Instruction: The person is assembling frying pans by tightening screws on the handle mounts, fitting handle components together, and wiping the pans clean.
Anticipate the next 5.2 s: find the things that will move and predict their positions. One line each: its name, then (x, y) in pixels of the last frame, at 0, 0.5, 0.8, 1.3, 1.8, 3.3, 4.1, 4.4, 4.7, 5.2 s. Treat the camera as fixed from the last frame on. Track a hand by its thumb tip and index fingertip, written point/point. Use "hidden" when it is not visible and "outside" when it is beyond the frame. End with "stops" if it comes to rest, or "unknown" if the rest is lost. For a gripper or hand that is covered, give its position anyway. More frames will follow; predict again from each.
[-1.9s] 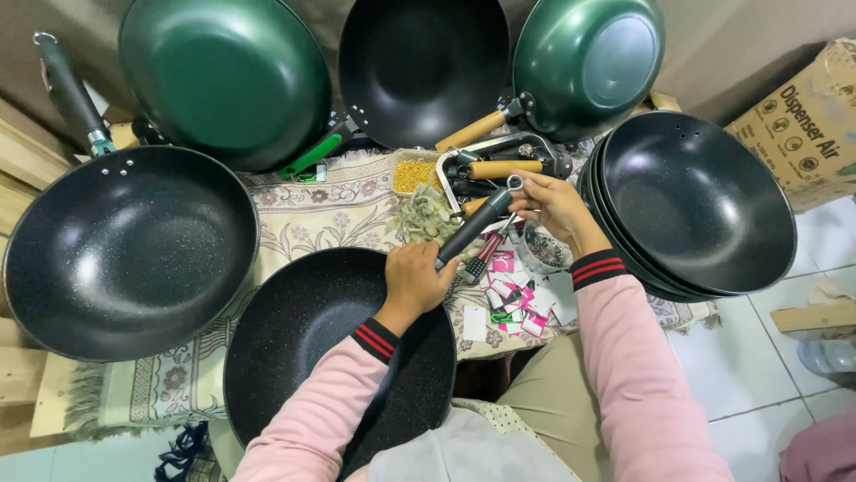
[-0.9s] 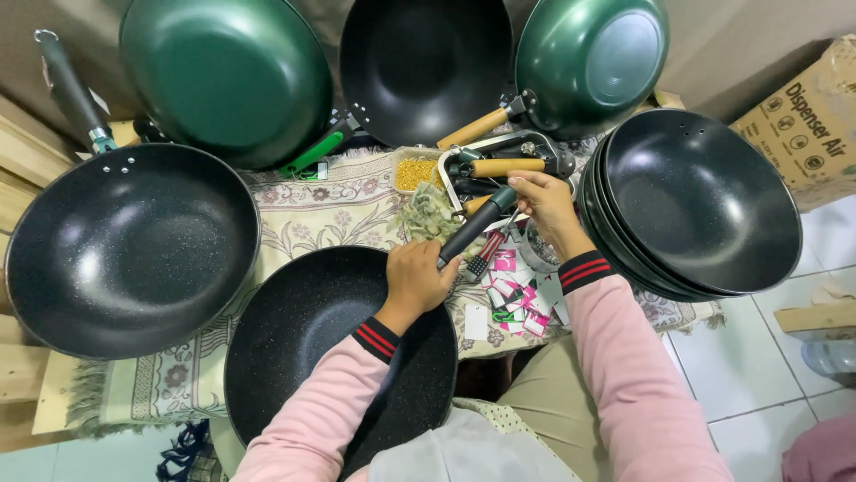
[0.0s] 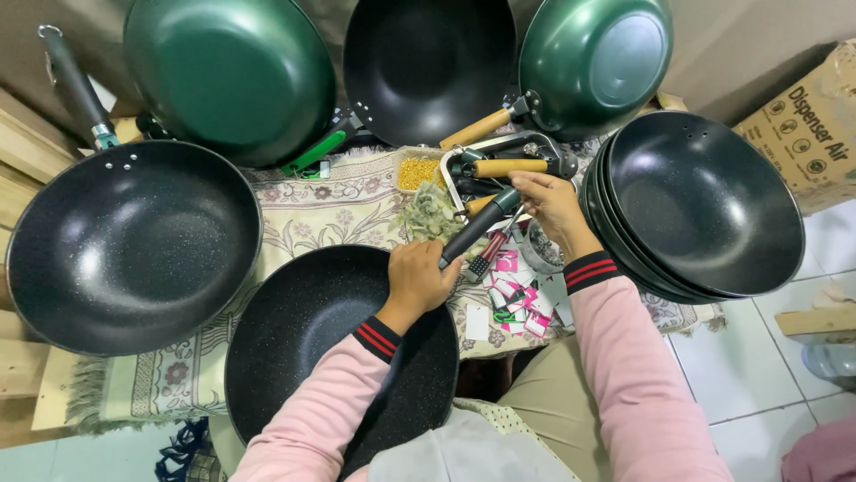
left hand: (463, 259)/(439, 260) (461, 258)/(439, 259) (461, 258)/(439, 258) (462, 258)/(438, 258) (462, 258)/(438, 259) (468, 250)/(445, 253) (507, 214)/(479, 210) stops

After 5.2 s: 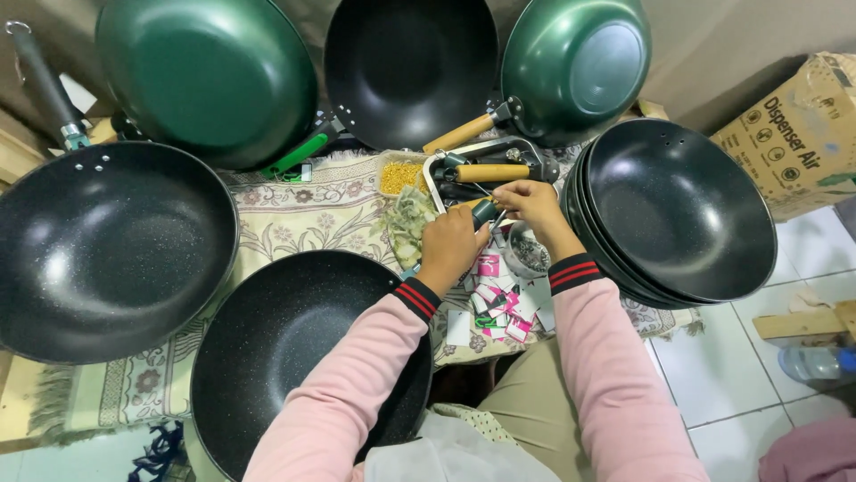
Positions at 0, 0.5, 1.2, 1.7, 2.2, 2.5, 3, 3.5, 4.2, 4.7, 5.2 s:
left hand: (490, 223)/(463, 220) (489, 223)/(463, 220) (488, 223)/(462, 220) (467, 252)/(445, 241) (430, 271)/(413, 272) (430, 271)/(412, 274) (428, 271)/(411, 273) (426, 271)/(411, 273) (440, 270)/(419, 264) (439, 268)/(415, 271) (440, 268)/(416, 271)
right hand: (494, 194)/(499, 191) (489, 188)/(495, 185) (493, 195)/(490, 185) (490, 195)/(489, 185) (493, 204)/(485, 186) (491, 193)/(487, 194) (500, 184)/(489, 180) (482, 189)/(482, 181) (480, 194)/(481, 185) stops

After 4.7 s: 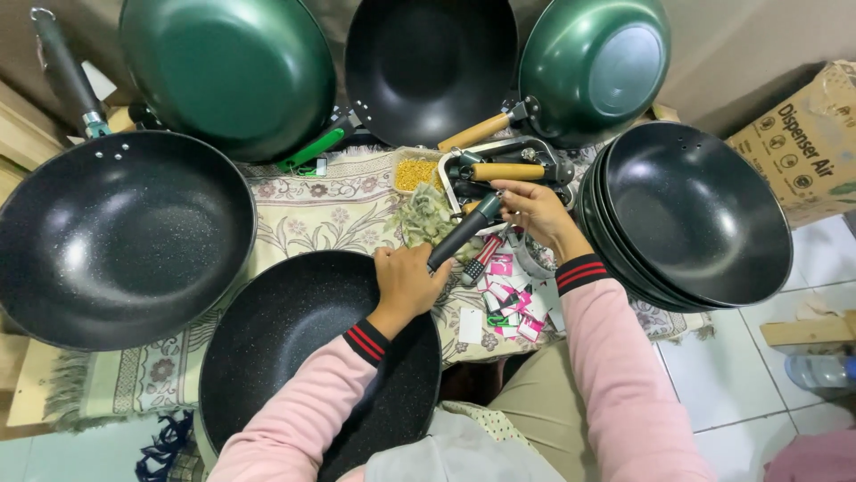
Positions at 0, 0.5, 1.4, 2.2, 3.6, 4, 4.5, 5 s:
right hand: (503, 195)/(496, 181) (496, 188)/(497, 185) (503, 194)/(498, 181) (493, 189)/(497, 181) (506, 191)/(506, 189) (499, 189)/(497, 182) (506, 195)/(497, 186) (500, 184)/(507, 200)

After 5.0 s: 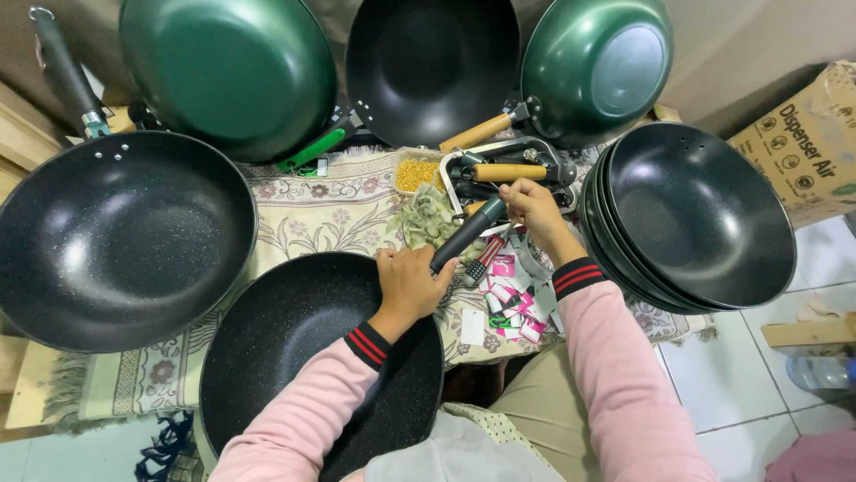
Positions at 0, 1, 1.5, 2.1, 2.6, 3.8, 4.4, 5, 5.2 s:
right hand: (500, 184)/(508, 200) (499, 180)/(511, 204) (496, 183)/(509, 208) (508, 203)/(499, 183) (504, 192)/(499, 193) (514, 186)/(503, 184) (513, 201)/(497, 184) (510, 192)/(498, 189) (507, 189)/(498, 188)

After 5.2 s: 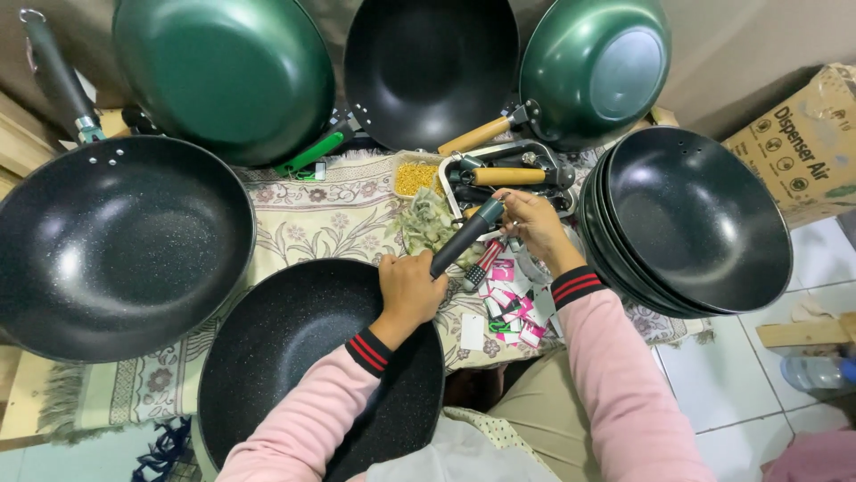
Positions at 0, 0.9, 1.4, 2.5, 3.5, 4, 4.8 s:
black speckled wok with dark handle: (321, 375) (341, 317) stops
metal hanging ring screw: (503, 197) (521, 169) (533, 172) stops
small gold safety pin: hidden hidden (404, 175) (459, 178) (526, 218) (533, 213) (526, 208)
left hand: (444, 274)/(430, 271) (459, 236)/(447, 228) (398, 185)/(396, 182) (445, 186)/(444, 185) (527, 225)/(518, 237) (506, 279)/(508, 270) (500, 244)/(498, 236)
right hand: (507, 192)/(498, 190) (527, 171)/(540, 151) (412, 175)/(410, 179) (479, 166)/(480, 168) (533, 222)/(529, 216) (537, 213)/(535, 214) (531, 211)/(529, 208)

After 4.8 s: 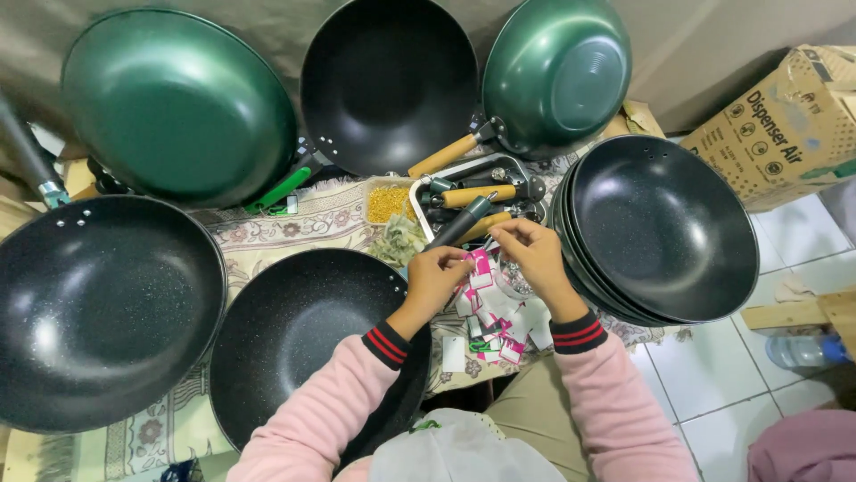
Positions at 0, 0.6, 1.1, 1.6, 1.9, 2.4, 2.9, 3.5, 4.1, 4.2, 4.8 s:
small gold safety pin: (490, 232) (467, 248) (462, 244) (458, 240) (450, 244) (451, 241) (464, 235) (487, 217) (494, 202) stops
small pink and white label tag: (471, 260) (462, 255) (463, 254) (461, 252) (454, 249) (456, 250) (468, 244) (489, 233) (500, 221) stops
left hand: (469, 268)/(467, 259) (464, 264)/(458, 252) (449, 247)/(457, 245) (458, 246)/(454, 239) (441, 245)/(434, 237) (433, 241)/(429, 231) (460, 235)/(451, 224) (482, 216)/(476, 205) (493, 205)/(498, 182) (492, 208)/(496, 188) (496, 198)/(495, 196)
right hand: (494, 234)/(492, 231) (471, 248)/(471, 243) (469, 249)/(466, 243) (462, 248)/(459, 240) (467, 248)/(461, 245) (466, 253)/(465, 242) (474, 241)/(474, 229) (489, 228)/(490, 223) (495, 203)/(498, 199) stops

